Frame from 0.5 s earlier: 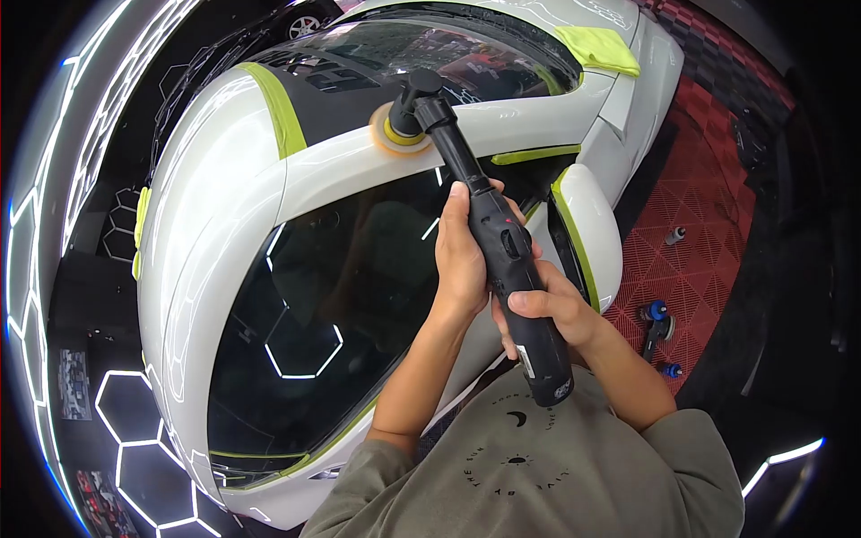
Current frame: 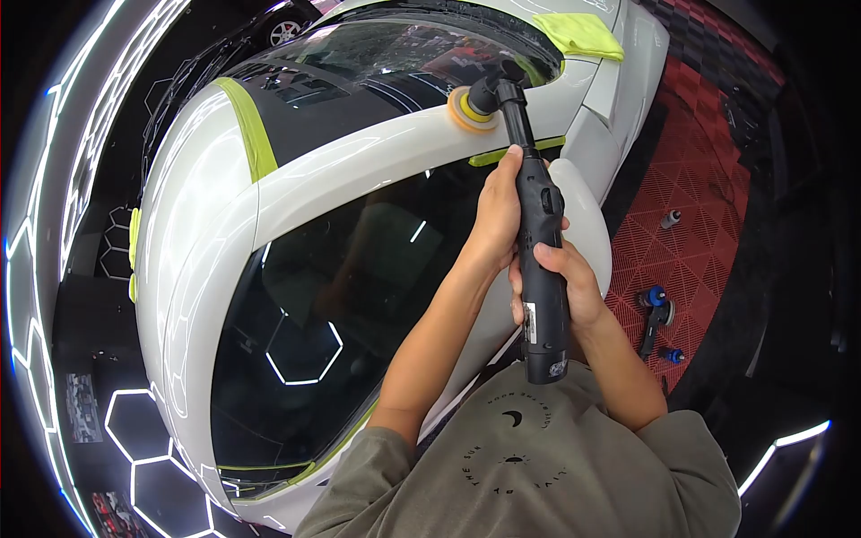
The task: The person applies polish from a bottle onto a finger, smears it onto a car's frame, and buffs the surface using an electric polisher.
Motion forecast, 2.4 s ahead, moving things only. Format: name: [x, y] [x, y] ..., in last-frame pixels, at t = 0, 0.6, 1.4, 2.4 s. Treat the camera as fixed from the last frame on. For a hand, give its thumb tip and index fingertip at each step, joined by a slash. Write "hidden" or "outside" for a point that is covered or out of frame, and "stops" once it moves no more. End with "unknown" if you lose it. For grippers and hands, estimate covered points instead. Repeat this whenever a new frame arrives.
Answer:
black electric polisher with orange pad: [535, 215] [478, 255] [334, 326] [500, 239]
left hand: [507, 143]/[542, 166] [455, 215]/[495, 233] [296, 319]/[354, 302] [486, 218]/[510, 235]
right hand: [542, 245]/[518, 254] [468, 323]/[450, 316] [370, 402]/[369, 376] [482, 306]/[469, 287]

